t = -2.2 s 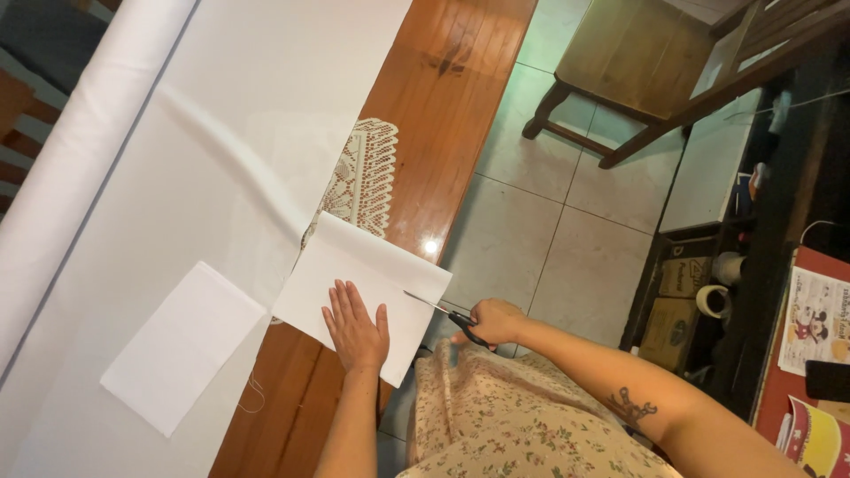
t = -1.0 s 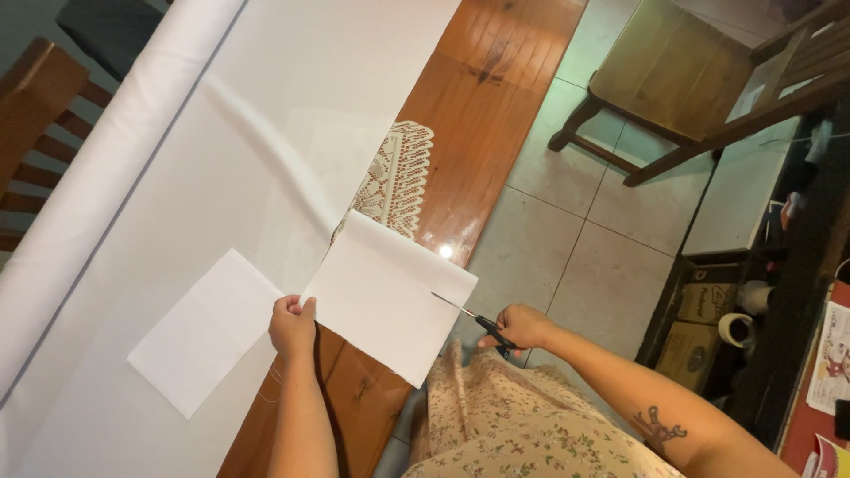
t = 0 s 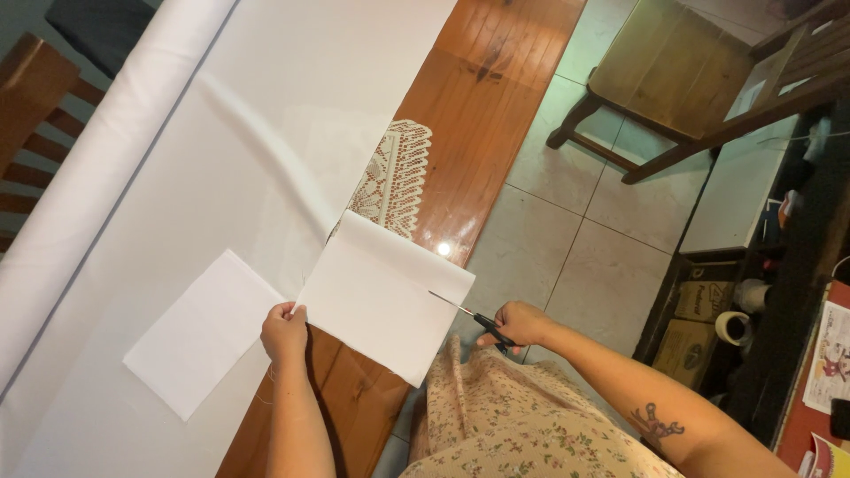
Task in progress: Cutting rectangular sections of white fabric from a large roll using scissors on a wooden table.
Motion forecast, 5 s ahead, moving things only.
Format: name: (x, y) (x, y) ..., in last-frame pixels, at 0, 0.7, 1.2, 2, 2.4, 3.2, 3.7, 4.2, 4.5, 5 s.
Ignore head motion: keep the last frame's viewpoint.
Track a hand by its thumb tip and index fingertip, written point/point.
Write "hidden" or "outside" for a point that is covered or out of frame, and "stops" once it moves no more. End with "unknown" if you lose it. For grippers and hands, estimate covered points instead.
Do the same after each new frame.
black and red scissors: (478, 317) (479, 317) (475, 313) (467, 307) (462, 307) (451, 305) (443, 303) stops
left hand: (303, 311)/(298, 310) (407, 302)/(372, 284) (409, 303)/(372, 288) (407, 304)/(369, 288) (407, 304)/(369, 288) (407, 304)/(368, 289) (406, 305)/(368, 288) (452, 338)/(443, 309) (451, 339)/(444, 312) (466, 338)/(453, 300)
right hand: (485, 345)/(503, 343) (482, 345)/(504, 341) (480, 340)/(501, 338) (476, 331)/(493, 333) (468, 330)/(487, 331) (462, 324)/(478, 330) (439, 328)/(466, 329) (447, 322)/(460, 329) stops

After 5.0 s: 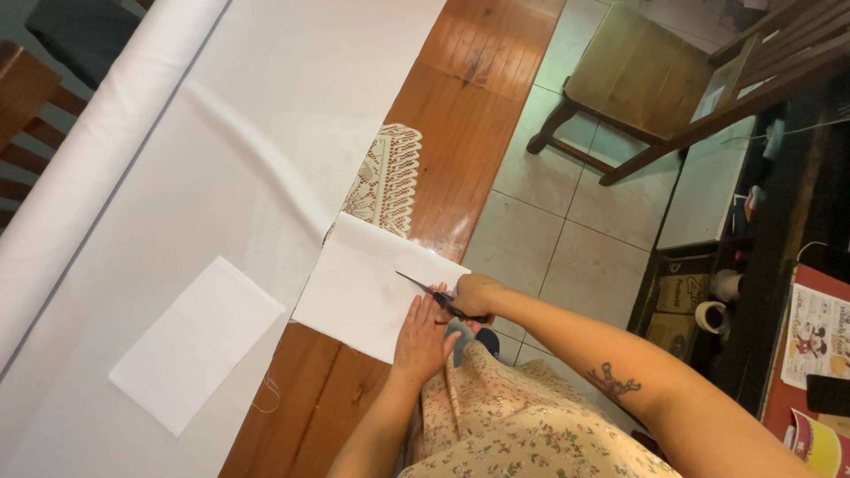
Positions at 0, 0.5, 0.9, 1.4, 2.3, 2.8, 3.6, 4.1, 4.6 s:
black and red scissors: (441, 299) (434, 293) (430, 293) (419, 288) (389, 275) (376, 266) (364, 265) (356, 260) (348, 259)
folded white fabric piece: (380, 293) (375, 292) (374, 292) (373, 292) (371, 295) (366, 295) (361, 297) stops
right hand: (450, 311)/(460, 324) (443, 301)/(456, 318) (439, 306)/(453, 316) (426, 301)/(440, 312) (398, 300)/(415, 302) (384, 295)/(404, 296) (368, 293)/(397, 288) (369, 280)/(389, 289) (353, 284)/(382, 286)

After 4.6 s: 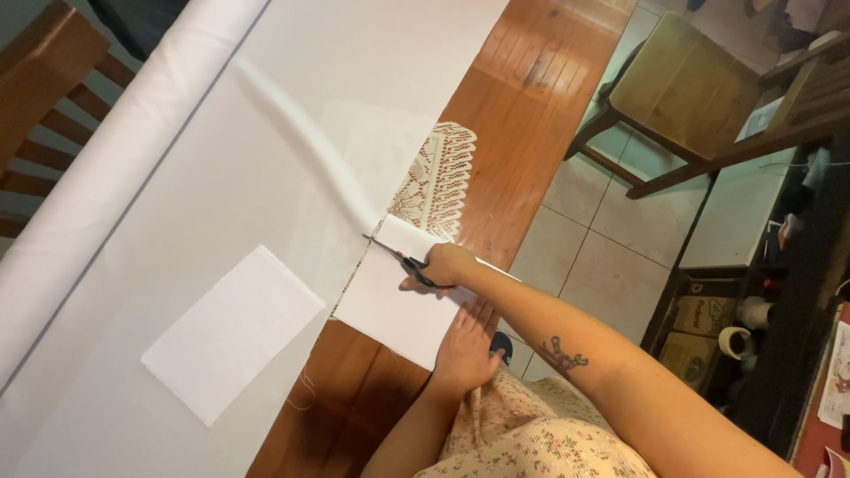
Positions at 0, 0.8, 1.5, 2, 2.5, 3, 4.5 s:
black and red scissors: (408, 263) (408, 256) (465, 196) stops
folded white fabric piece: (405, 300) (410, 300) (397, 328) (376, 351) (380, 346) (365, 373) (365, 373)
narrow white fabric strip: hidden hidden (454, 266) (454, 266) (448, 258) (459, 329) (396, 277)
left hand: (505, 350)/(499, 307) (505, 357)/(501, 312) (442, 388)/(433, 350) (418, 379)/(401, 343) (417, 356)/(403, 339) (440, 346)/(438, 334) (213, 375)/(174, 403)
right hand: (404, 287)/(431, 291) (399, 282)/(426, 285) (492, 204)/(494, 199) (480, 213)/(483, 200) (516, 294)/(497, 284) (503, 374)/(493, 369) (293, 285)/(308, 266)

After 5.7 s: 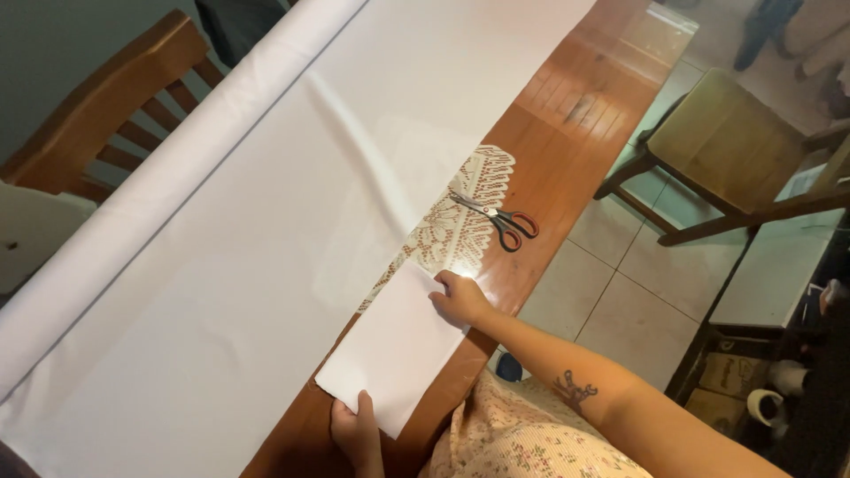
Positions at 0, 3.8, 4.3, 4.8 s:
white fabric rectangle: (393, 348) (742, 137) stops
right hand: (433, 293)/(437, 285) (719, 51)/(727, 51) outside outside

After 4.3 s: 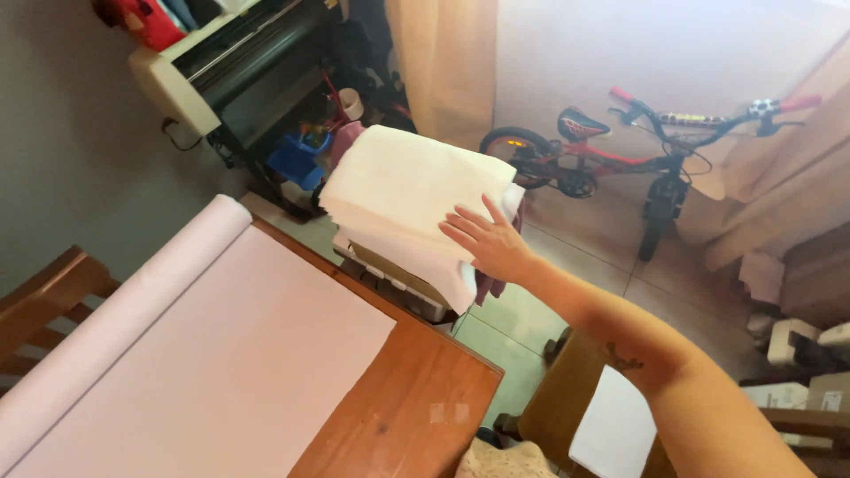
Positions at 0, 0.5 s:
stack of cream fabric: (414, 189) (392, 176)
right hand: (474, 263)/(439, 228) (456, 180)/(437, 148)

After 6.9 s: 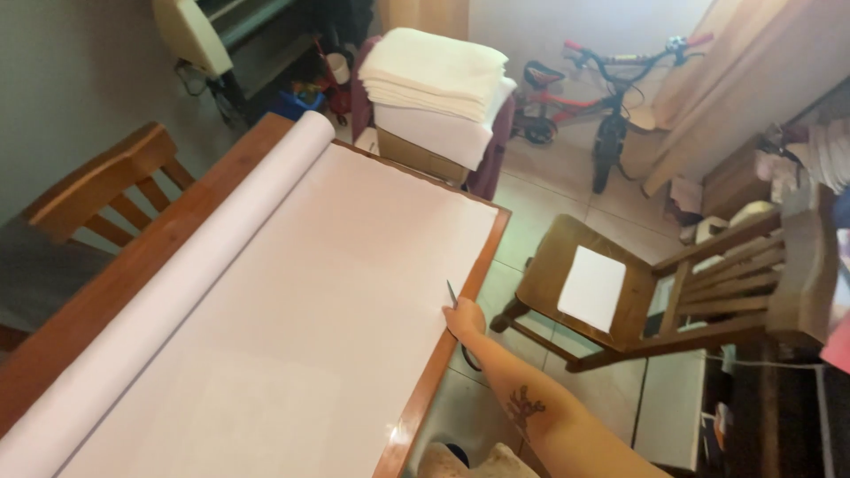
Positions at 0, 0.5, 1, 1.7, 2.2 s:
black and red scissors: (458, 313) (469, 316) (465, 310) (365, 421) (363, 424)
large roll of white fabric: (166, 299) (157, 318) (115, 397) outside outside
right hand: (444, 309)/(455, 312) (454, 316)/(465, 318) (448, 321)/(463, 315) (358, 451)/(350, 390) (364, 442)/(351, 393)

